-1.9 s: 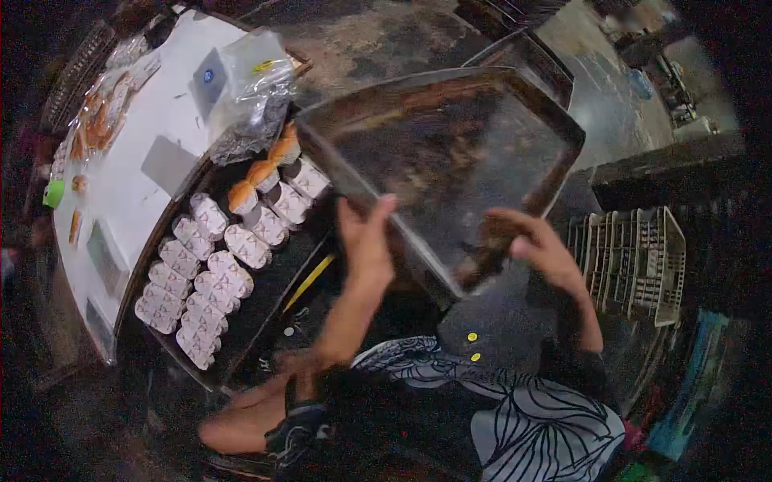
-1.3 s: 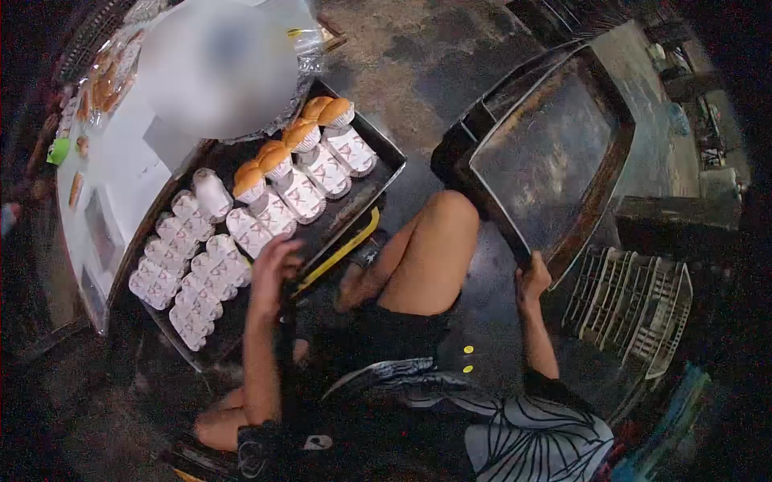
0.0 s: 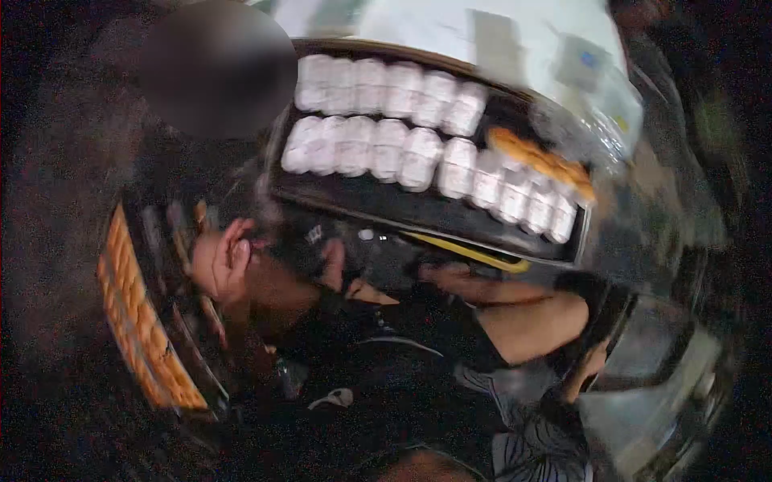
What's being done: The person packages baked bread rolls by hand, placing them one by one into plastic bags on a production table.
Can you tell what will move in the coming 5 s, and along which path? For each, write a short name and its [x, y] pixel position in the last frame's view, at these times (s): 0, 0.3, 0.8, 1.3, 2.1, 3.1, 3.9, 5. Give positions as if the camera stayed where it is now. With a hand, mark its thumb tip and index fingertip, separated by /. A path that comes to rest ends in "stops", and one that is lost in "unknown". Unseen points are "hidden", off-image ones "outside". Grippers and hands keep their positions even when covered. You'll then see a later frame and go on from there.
empty metal baking tray: [651, 380] [638, 343] hidden hidden hidden hidden hidden hidden
worn metal baking tray: [151, 313] [128, 335] [144, 315] [170, 299] [309, 335] [497, 238] [548, 425] [623, 355]
left hand: [243, 244]/[238, 223] [141, 286]/[134, 287] [167, 299]/[155, 303] [214, 396]/[197, 401] [172, 415]/[129, 379] [298, 126]/[275, 101] [302, 452]/[322, 409] [577, 350]/[581, 332]
right hand: [597, 340]/[603, 341] [587, 311]/[595, 311] [561, 156]/[574, 150] [169, 192]/[177, 195] [605, 301]/[614, 282] [690, 305]/[691, 300] unknown

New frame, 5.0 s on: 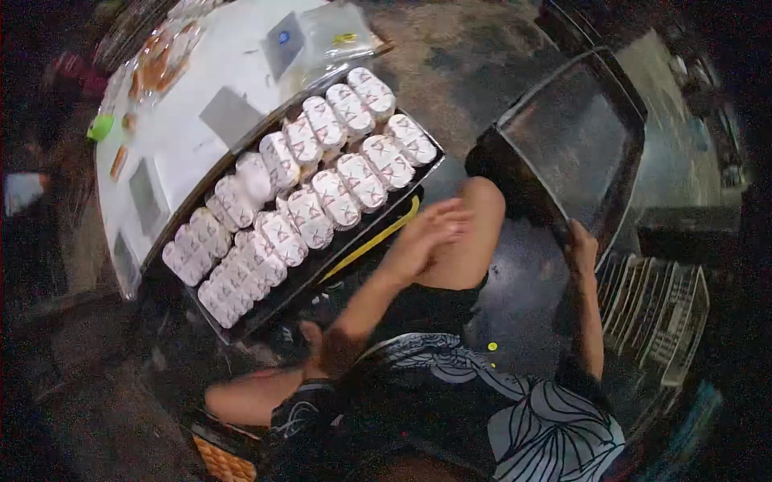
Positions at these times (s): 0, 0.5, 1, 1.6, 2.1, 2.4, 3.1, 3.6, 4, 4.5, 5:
worn metal baking tray: [573, 151] [585, 123] stops
bread roll with torn paper liner: [302, 141] [302, 141] [296, 137] [295, 139] [298, 139] [301, 141] [293, 146] [301, 168] stops
left hand: [450, 225]/[452, 203] [307, 224]/[298, 214] [309, 158]/[295, 140] [307, 156]/[288, 137] [302, 144]/[289, 135] [299, 148]/[288, 139] [273, 132]/[273, 133] [278, 145]/[277, 147] [277, 150]/[278, 151] [279, 154]/[280, 148] [288, 158]/[283, 148]
right hand: [570, 233]/[568, 234] [458, 117]/[463, 101] [289, 123]/[296, 110] [287, 123]/[294, 112] [296, 116]/[300, 106] [290, 122]/[288, 113] [287, 118]/[292, 109] [283, 140]/[303, 147] [283, 148]/[299, 152] [290, 154]/[278, 134] [290, 152]/[285, 140]

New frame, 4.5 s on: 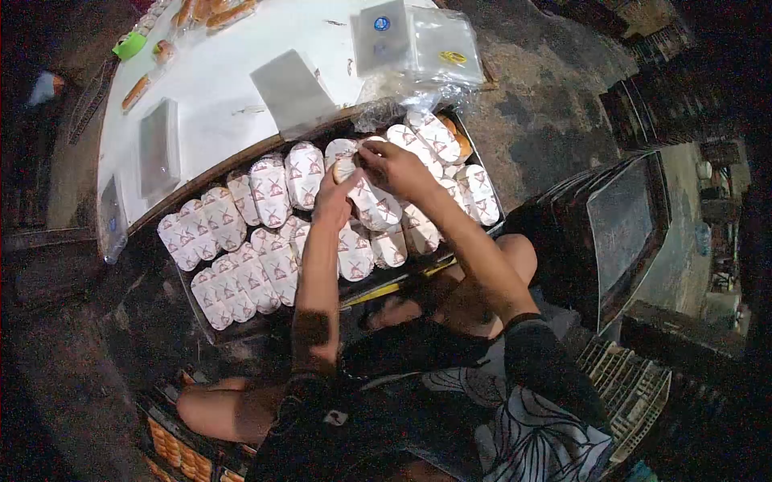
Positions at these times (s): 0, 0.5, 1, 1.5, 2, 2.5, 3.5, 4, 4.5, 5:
bread roll with torn paper liner: [368, 193] [370, 191] [370, 194] [372, 196] [371, 198] [369, 199] [371, 184] [354, 177] [367, 177] [367, 177]
left hand: [353, 167]/[351, 157] [364, 179]/[359, 162] [362, 183]/[359, 163] [353, 162]/[353, 159] [351, 165]/[352, 161] [351, 160]/[353, 159] [371, 185]/[335, 169] [181, 231]/[163, 227] [110, 243]/[125, 248] [109, 246]/[114, 243]
right hand: [368, 175]/[363, 146] [368, 172]/[366, 155] [369, 172]/[366, 159] [371, 166]/[367, 154] [370, 171]/[366, 165] [368, 173]/[362, 157] [467, 142]/[490, 104] [353, 220]/[354, 186] [405, 282]/[403, 261] [400, 260]/[406, 242]

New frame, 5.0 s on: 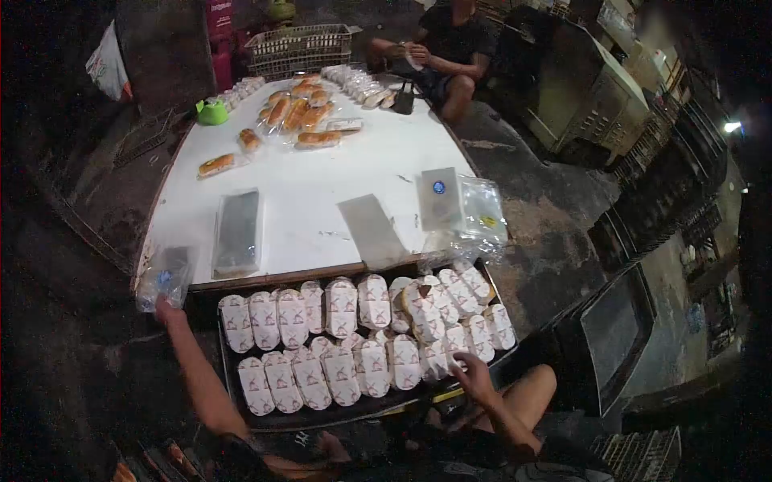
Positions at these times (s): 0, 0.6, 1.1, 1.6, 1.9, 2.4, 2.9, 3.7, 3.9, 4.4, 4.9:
stack of clear plastic bags: [166, 277] [343, 340] [343, 371] [364, 413] [382, 402] [376, 364] [410, 354] [386, 364] stops
clear plastic outer wrapper: [164, 282] [322, 342] [265, 372] [234, 445] stops
clear bag with blue logo: hidden hidden hidden hidden hidden hidden hidden hidden [391, 391] [379, 384] [320, 384]
left hand: [160, 290]/[164, 289] [274, 359]/[292, 343] [268, 380]/[271, 363] [310, 414]/[322, 400] [371, 403]/[357, 389] [364, 374]/[358, 356] [272, 371]/[265, 367] [379, 411]/[376, 411] [396, 415]/[393, 412] [377, 399]/[377, 385] [322, 392]/[324, 377]
right hand: [453, 367]/[457, 355] [394, 350]/[391, 340] [396, 376]/[393, 376] [382, 417]/[378, 410] [408, 430]/[391, 414] [391, 386]/[389, 385] [415, 370]/[415, 368] [408, 428]/[413, 414] [410, 424]/[414, 417] [419, 404]/[406, 390] [442, 372]/[440, 351]

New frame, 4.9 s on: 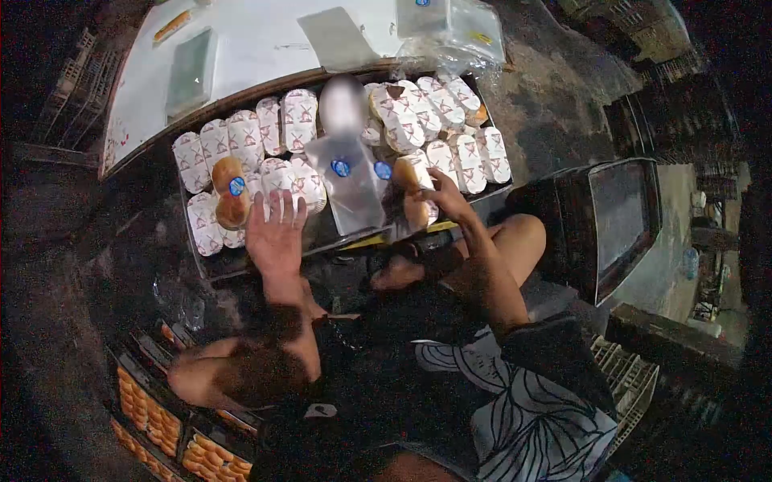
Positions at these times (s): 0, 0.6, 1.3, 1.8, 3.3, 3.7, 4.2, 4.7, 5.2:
bread roll in paper liner: [416, 189] [398, 190] [360, 222] [292, 251] hidden hidden hidden hidden hidden
bread roll in paper liner: [443, 166] [443, 166] [443, 166] [443, 166] [443, 166] [411, 175] [333, 234] [332, 239] [294, 201]
clear bag with blue logo: [253, 199] [315, 186] [290, 191] [274, 243] hidden hidden hidden hidden hidden
clear bag with blue logo: hidden hidden hidden hidden [395, 226] [284, 210] [265, 214] [306, 203] [305, 190]
left hand: [253, 208]/[261, 191] [319, 193]/[316, 182] [318, 212]/[298, 182] [280, 253]/[300, 236] [403, 239]/[400, 228] [281, 221]/[286, 209] [268, 231]/[273, 207] [313, 242]/[323, 216] [375, 258]/[372, 243]
right hand: [415, 193]/[417, 168] [392, 184]/[401, 176] [350, 210]/[372, 181] [309, 277]/[333, 229] [399, 223]/[390, 220] [399, 191]/[427, 165] [355, 242]/[359, 222] [332, 242]/[361, 207] [323, 169]/[328, 161]

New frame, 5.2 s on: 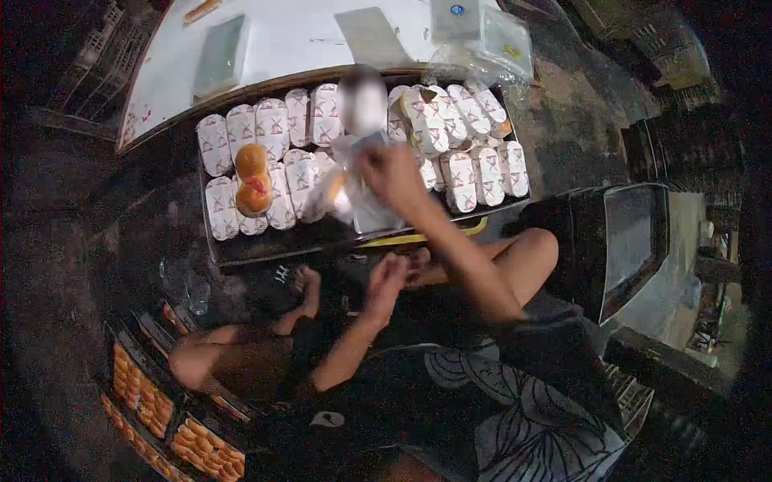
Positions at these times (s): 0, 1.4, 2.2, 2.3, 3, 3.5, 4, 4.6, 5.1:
bread roll with torn paper liner: [426, 120] [426, 120] [416, 239] [392, 267] [352, 246] hidden hidden hidden hidden
clear bag with blue logo: hidden [379, 174] [267, 208] [272, 202] [328, 217] hidden hidden hidden hidden
clear bag with blue logo: hidden hidden hidden hidden hidden hidden [365, 220] [295, 205] [230, 245]
left hand: [395, 258]/[393, 243] [387, 234]/[380, 224] [257, 218]/[277, 197] [259, 216]/[281, 194] [324, 238]/[347, 215] [388, 240]/[379, 217] [377, 247]/[376, 243] [345, 240]/[340, 238] [227, 252]/[232, 235]
right hand: [356, 164]/[361, 158] [416, 198]/[394, 185] [427, 216]/[410, 207] [409, 230]/[389, 226] [361, 264]/[381, 227] [374, 109]/[378, 107] [386, 250]/[391, 244] [340, 219]/[328, 211] [310, 194]/[285, 191]

